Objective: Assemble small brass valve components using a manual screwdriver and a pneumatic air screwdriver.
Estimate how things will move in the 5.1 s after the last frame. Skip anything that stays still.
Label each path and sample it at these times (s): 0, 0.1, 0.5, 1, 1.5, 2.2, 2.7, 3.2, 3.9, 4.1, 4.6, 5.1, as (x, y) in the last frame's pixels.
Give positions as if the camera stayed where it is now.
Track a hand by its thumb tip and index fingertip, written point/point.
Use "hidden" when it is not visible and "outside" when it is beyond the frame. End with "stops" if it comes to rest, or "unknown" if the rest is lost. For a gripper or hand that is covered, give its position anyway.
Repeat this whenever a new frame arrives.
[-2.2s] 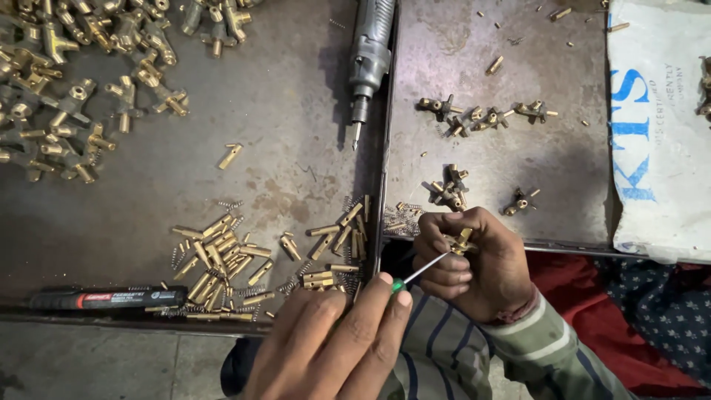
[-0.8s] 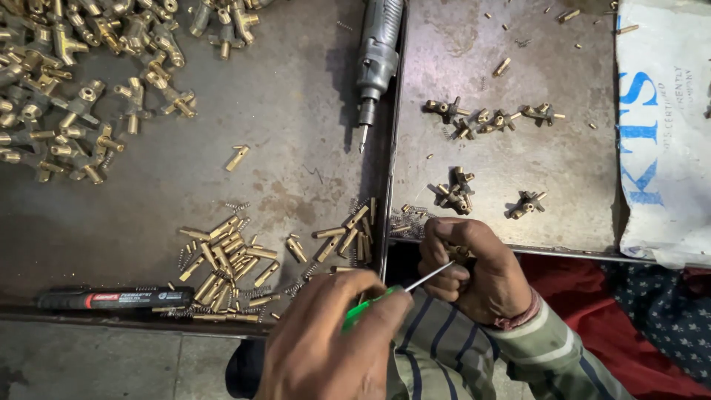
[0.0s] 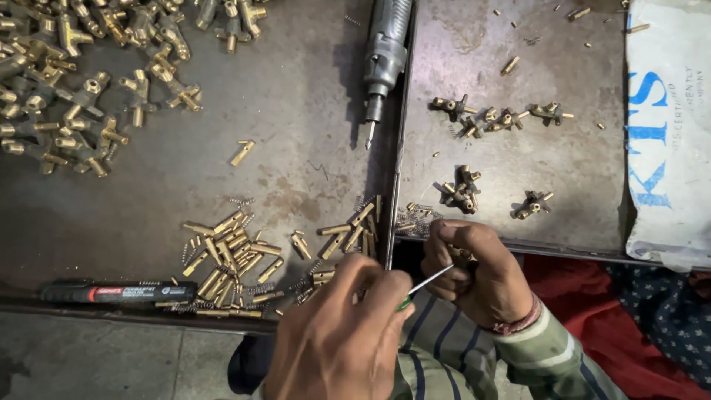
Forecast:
green-handled screwdriver: (404, 298) (403, 297) (402, 292) (404, 293) (392, 295) (383, 304) (368, 301) (148, 204) (139, 175) (136, 165) (103, 273) (31, 240)
black permanent marker: (119, 292) (119, 292) (119, 292) (119, 292) (119, 292) (119, 292) (119, 292) (119, 292) (119, 292) (119, 292) (138, 301) (112, 300)
brass valve body: (462, 257) (465, 257) (462, 256) (461, 253) (457, 251) (443, 263) hidden hidden hidden hidden hidden hidden
bunch of brass pins and springs: (230, 256) (230, 256) (230, 256) (230, 256) (230, 256) (230, 256) (230, 256) (230, 256) (305, 273) (307, 272) stops
left hand: (419, 309)/(392, 297) (419, 308)/(394, 293) (419, 297)/(384, 292) (406, 304)/(387, 299) (414, 313)/(384, 288) (397, 315)/(369, 324) (392, 303)/(368, 297) (182, 218)/(172, 209) (278, 232)/(275, 184) (159, 234)/(157, 191) (112, 310)/(121, 288) (102, 299)/(109, 263)
right hand: (452, 224)/(451, 261) (453, 223)/(451, 260) (453, 223)/(452, 260) (451, 222)/(448, 257) (447, 222)/(445, 257) (435, 230)/(435, 264) (412, 296)/(377, 300) (368, 229)/(365, 195) (346, 251)/(336, 225) (346, 240)/(338, 216) (317, 192)/(303, 156) (332, 198)/(325, 166)

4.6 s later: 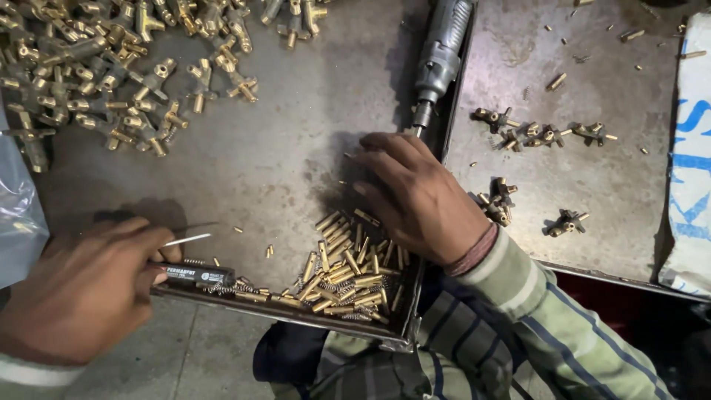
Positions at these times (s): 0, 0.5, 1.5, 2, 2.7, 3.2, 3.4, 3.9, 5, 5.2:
green-handled screwdriver: (169, 243) (134, 200) stops
black permanent marker: (183, 274) (165, 270) (83, 143) (121, 148) stops
bunch of brass pins and springs: (350, 267) (350, 267) (350, 266) (344, 271) (399, 236) (364, 287) (369, 286) (466, 248) (600, 137) (586, 116)
left hand: (157, 279)/(167, 261) (152, 268)/(161, 236) (199, 182)/(187, 141) (300, 295)/(287, 235) (442, 265)/(422, 217) (425, 314)/(411, 288) (415, 308)/(421, 286) (521, 246)/(481, 244) (632, 137)/(618, 127) (619, 108)/(592, 105)
right hand: (363, 191)/(355, 155) (376, 199)/(374, 167) (372, 219)/(372, 203) (399, 277)/(381, 226) (467, 264)/(449, 274) (455, 270)/(430, 297) (474, 259)/(447, 283) (487, 233)/(436, 222) (621, 113)/(580, 73) (603, 101)/(568, 72)

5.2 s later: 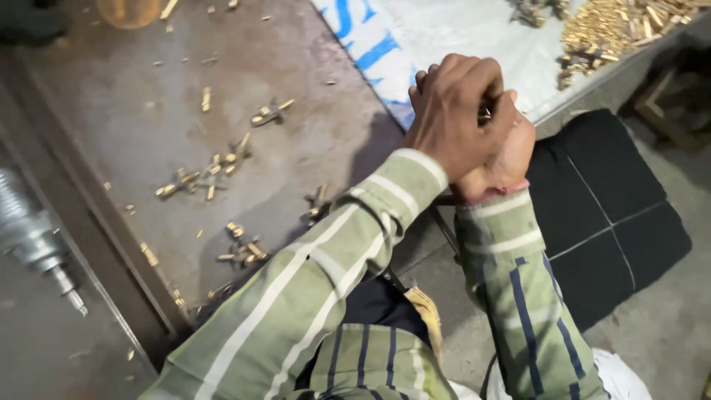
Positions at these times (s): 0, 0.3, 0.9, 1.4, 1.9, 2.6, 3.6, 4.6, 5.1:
bunch of brass pins and springs: (485, 111) (562, 42) hidden hidden hidden hidden hidden hidden hidden
bunch of brass pins and springs: hidden hidden (225, 371) (225, 371) (321, 307) (333, 305) (356, 292) (355, 300) (372, 252)
left hand: (513, 97)/(488, 99) (532, 41)/(526, 27) (156, 337)/(140, 328) (234, 261)/(206, 245) (288, 321)/(281, 278) (291, 315)/(268, 291) (376, 250)/(345, 207) (368, 305)/(365, 289) (409, 265)/(395, 249)
right hand: (507, 90)/(469, 70) (570, 41)/(540, 23) (387, 229)/(366, 227) (354, 235)/(354, 213) (362, 319)/(341, 296) (415, 272)/(411, 259) (414, 284)/(413, 278) (453, 249)/(414, 256) (395, 242)/(344, 238)

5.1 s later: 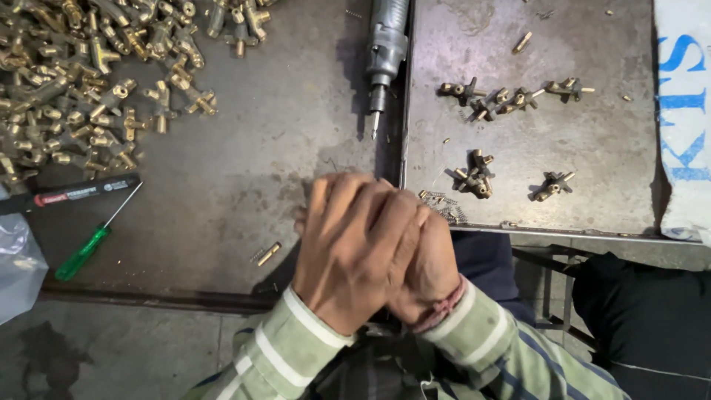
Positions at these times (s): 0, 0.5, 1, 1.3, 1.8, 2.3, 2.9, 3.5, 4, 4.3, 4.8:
bunch of brass pins and springs: (383, 211) (386, 189) (435, 191) (462, 193) (467, 206) (471, 181) (509, 87) (540, 15) outside stops
brass valve body: (553, 186) (553, 186) (553, 186) (553, 186) (553, 186) (553, 186) (553, 186) (553, 186) (553, 186) (553, 186) (570, 177)
left hand: (423, 219)/(408, 202) (323, 298)/(286, 234) (364, 242)/(345, 196) (411, 245)/(388, 222) (410, 292)/(389, 300) (463, 112)/(470, 152) (477, 9)/(525, 29) outside outside (367, 147)/(362, 130) (448, 164)/(433, 158)
right hand: (408, 202)/(354, 195) (401, 156)/(371, 164) (447, 153)/(425, 162) (476, 157)/(455, 169) (482, 173)/(460, 182) (490, 149)/(439, 134) (550, 65)/(524, 54) (571, 2)/outside outside (523, 118)/(498, 137) (548, 162)/(580, 178)

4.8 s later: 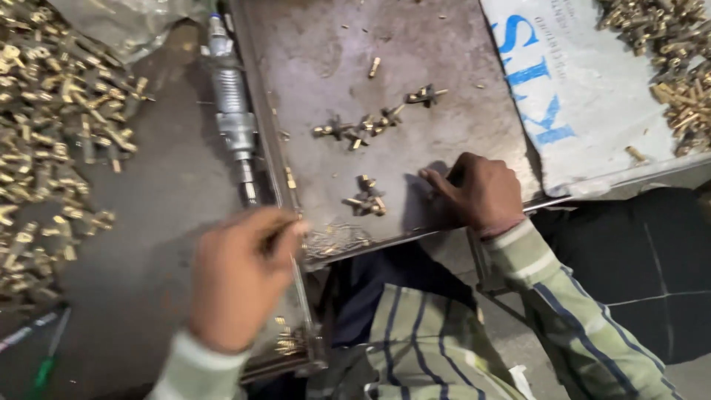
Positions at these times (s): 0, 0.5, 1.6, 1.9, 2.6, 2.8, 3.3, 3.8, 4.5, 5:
silver pneumatic screwdriver: (231, 100) (231, 100) (269, 208) (329, 264) (347, 266) (342, 266) (333, 277) (306, 293) (347, 260) (345, 264)
brass valve body: (442, 187) (456, 152) (449, 187) (457, 198) (458, 200) (458, 201) (439, 206) hidden hidden hidden
brass valve body: (381, 120) (381, 120) (381, 120) (381, 120) (381, 120) (381, 120) (381, 120) (406, 160) (463, 171) (459, 177)
left hand: (302, 226)/(292, 222) (412, 129)/(413, 110) (307, 230)/(328, 177) (383, 267)/(373, 227) (392, 268)/(382, 227) (391, 268)/(385, 226) (387, 263)/(382, 231) (372, 276)/(363, 253) (406, 249)/(389, 212) (405, 256)/(390, 216)
right hand: (426, 175)/(459, 180) (452, 165)/(448, 153) (452, 153)/(436, 186) (459, 164)/(447, 195) (453, 167)/(450, 203) (451, 170)/(448, 205) (427, 181)/(434, 210) (393, 173)/(393, 164) (466, 148)/(452, 181) (454, 154)/(451, 193)

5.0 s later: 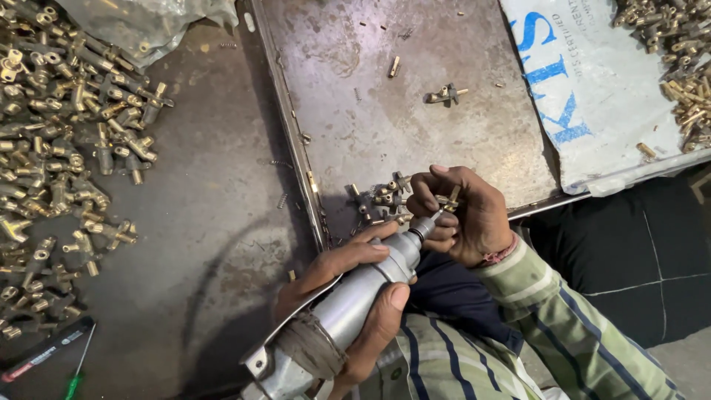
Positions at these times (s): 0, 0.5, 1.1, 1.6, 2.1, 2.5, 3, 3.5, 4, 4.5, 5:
silver pneumatic screwdriver: (336, 313) (331, 315) (326, 306) (332, 333) (300, 305) (333, 301) (314, 285) (311, 282) (346, 308) (306, 308) (300, 302)
brass valve body: (449, 201) (444, 205) (445, 207) (432, 196) hidden hidden hidden hidden hidden hidden hidden
brass valve body: (398, 187) (398, 187) (398, 187) (398, 187) (435, 181) (447, 197) (445, 202) (440, 206) (210, 151) hidden hidden
brass valve body: hidden hidden hidden hidden (387, 207) (387, 207) (387, 207) (387, 207) (387, 207) (398, 193) (394, 197)
left hand: (399, 288)/(380, 246) (397, 301)/(380, 255) (385, 289)/(370, 244) (388, 326)/(381, 293) (358, 282)/(347, 250) (396, 279)/(381, 242) (368, 263)/(351, 227) (351, 254)/(348, 227) (392, 298)/(391, 274) (366, 290)/(357, 264) (355, 281)/(344, 256)
right hand: (442, 165)/(443, 204) (433, 176)/(441, 210) (437, 172)/(443, 205) (424, 194)/(400, 190) (441, 165)/(429, 173) (449, 156)/(434, 201) (452, 160)/(437, 203) (449, 169)/(440, 204) (462, 151)/(416, 125) (416, 210)/(401, 195) (413, 206)/(406, 192)

